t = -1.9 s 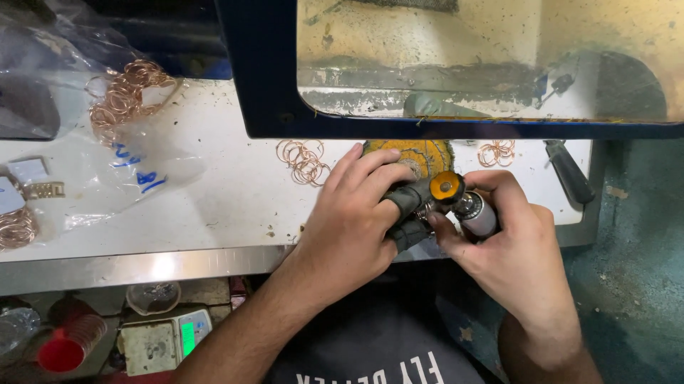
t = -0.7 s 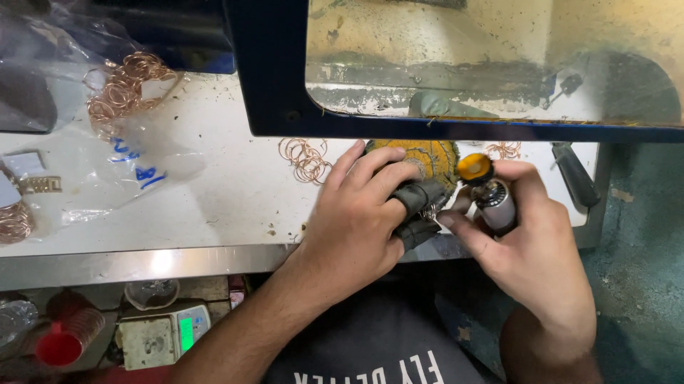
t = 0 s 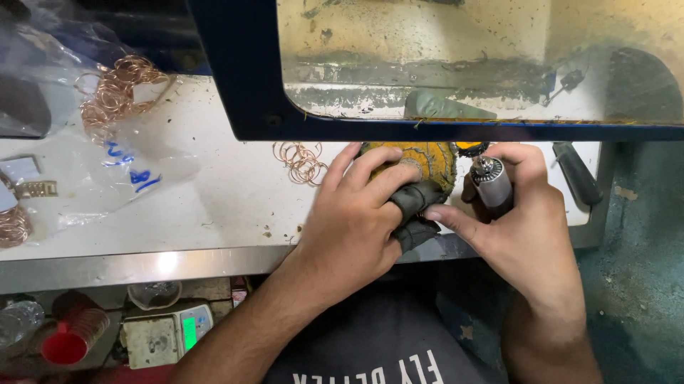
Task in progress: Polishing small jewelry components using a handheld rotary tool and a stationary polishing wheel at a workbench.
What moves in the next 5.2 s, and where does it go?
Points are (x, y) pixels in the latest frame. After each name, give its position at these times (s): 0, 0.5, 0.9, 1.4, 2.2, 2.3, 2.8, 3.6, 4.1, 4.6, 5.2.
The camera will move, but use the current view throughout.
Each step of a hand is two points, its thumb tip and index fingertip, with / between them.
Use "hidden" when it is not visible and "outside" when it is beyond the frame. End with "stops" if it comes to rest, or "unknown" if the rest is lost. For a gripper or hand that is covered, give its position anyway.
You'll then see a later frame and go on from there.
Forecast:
handheld rotary tool with small yellow wheel: (492, 183) (490, 220) (472, 216) (470, 215) (470, 215) (470, 215) (478, 217) (481, 218) (472, 218) (474, 215) (492, 216)
left hand: (388, 234)/(397, 218) (382, 232)/(395, 224) (377, 230)/(393, 217) (378, 229)/(387, 223) (381, 225)/(391, 223) (381, 225)/(391, 223) (381, 226)/(398, 219) (403, 215)/(409, 219) (400, 216)/(405, 224) (389, 228)/(392, 231) (384, 236)/(397, 220)
right hand: (432, 215)/(492, 155) (479, 221)/(498, 203) (452, 221)/(468, 198) (452, 221)/(468, 197) (453, 223)/(469, 197) (452, 222)/(467, 198) (452, 224)/(476, 198) (454, 224)/(478, 200) (454, 223)/(467, 200) (455, 224)/(467, 197) (467, 219)/(494, 195)

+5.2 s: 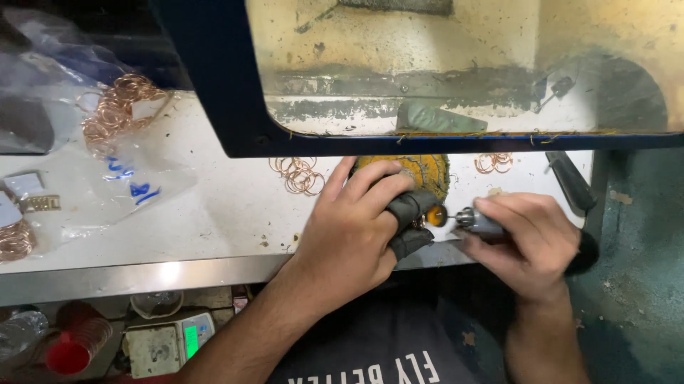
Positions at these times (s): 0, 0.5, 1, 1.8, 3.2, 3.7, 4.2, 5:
handheld rotary tool with small yellow wheel: (484, 223) (532, 210) (535, 219) hidden hidden hidden hidden hidden
small bunch of copper rings: (421, 222) hidden hidden (262, 247) (426, 209) (418, 219) stops
single copper ring: hidden hidden hidden hidden hidden hidden (521, 162) (437, 175)
left hand: (378, 245)/(390, 228) (386, 237)/(368, 200) (297, 221)/(261, 169) (269, 256)/(246, 220) (364, 233)/(369, 187) (398, 237)/(408, 195) (426, 236)/(416, 200) (420, 237)/(404, 210)
right hand: (460, 227)/(486, 202) (513, 201)/(540, 191) (511, 219)/(544, 201) (281, 312)/(262, 289) (436, 211)/(436, 221) (426, 220)/(428, 227) (502, 178)/(511, 161) (489, 167)/(489, 162)

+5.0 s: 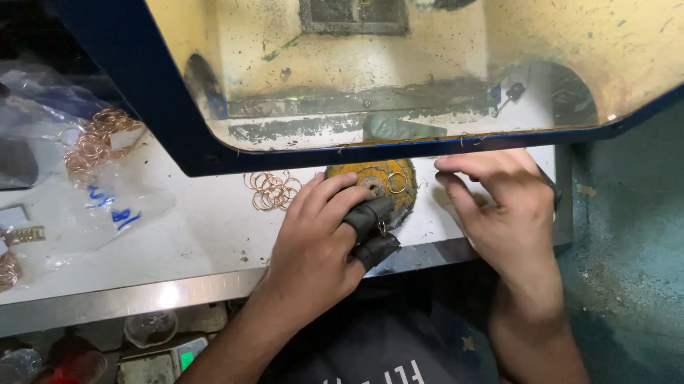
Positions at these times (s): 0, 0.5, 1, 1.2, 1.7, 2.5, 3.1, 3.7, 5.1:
single copper ring: (397, 182) (399, 182) (396, 198) (395, 205) (391, 223) (391, 223) (390, 224) (385, 229) hidden
left hand: (385, 242)/(369, 218) (368, 244)/(363, 228) (372, 243)/(365, 224) (361, 247)/(363, 228) (356, 241)/(368, 218) (354, 247)/(363, 227) (353, 245)/(361, 229) (356, 245)/(367, 221) (353, 251)/(363, 227)
right hand: (444, 171)/(441, 166) (403, 194)/(401, 167) (429, 180)/(405, 172) (407, 208)/(406, 205) (390, 216)/(397, 218) (399, 222)/(402, 219) (393, 235)/(419, 237) (394, 232)/(414, 214) (398, 227)/(415, 201)

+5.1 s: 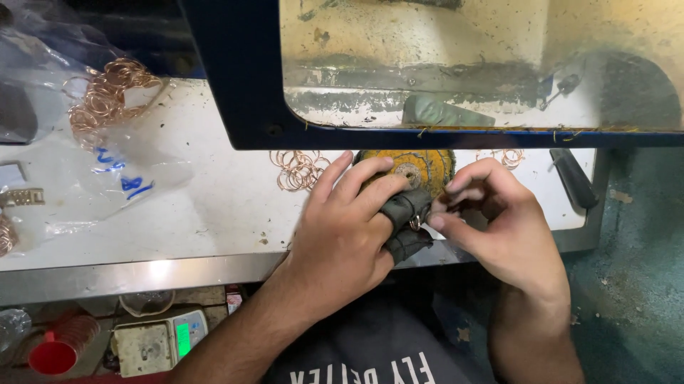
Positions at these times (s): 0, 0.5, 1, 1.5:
left hand: (381, 242)/(395, 218) (383, 240)/(389, 229) (382, 247)/(387, 233) (415, 238)/(400, 221)
right hand: (429, 219)/(451, 193) (421, 226)/(456, 203) (364, 345)/(362, 324) (336, 319)/(330, 269)

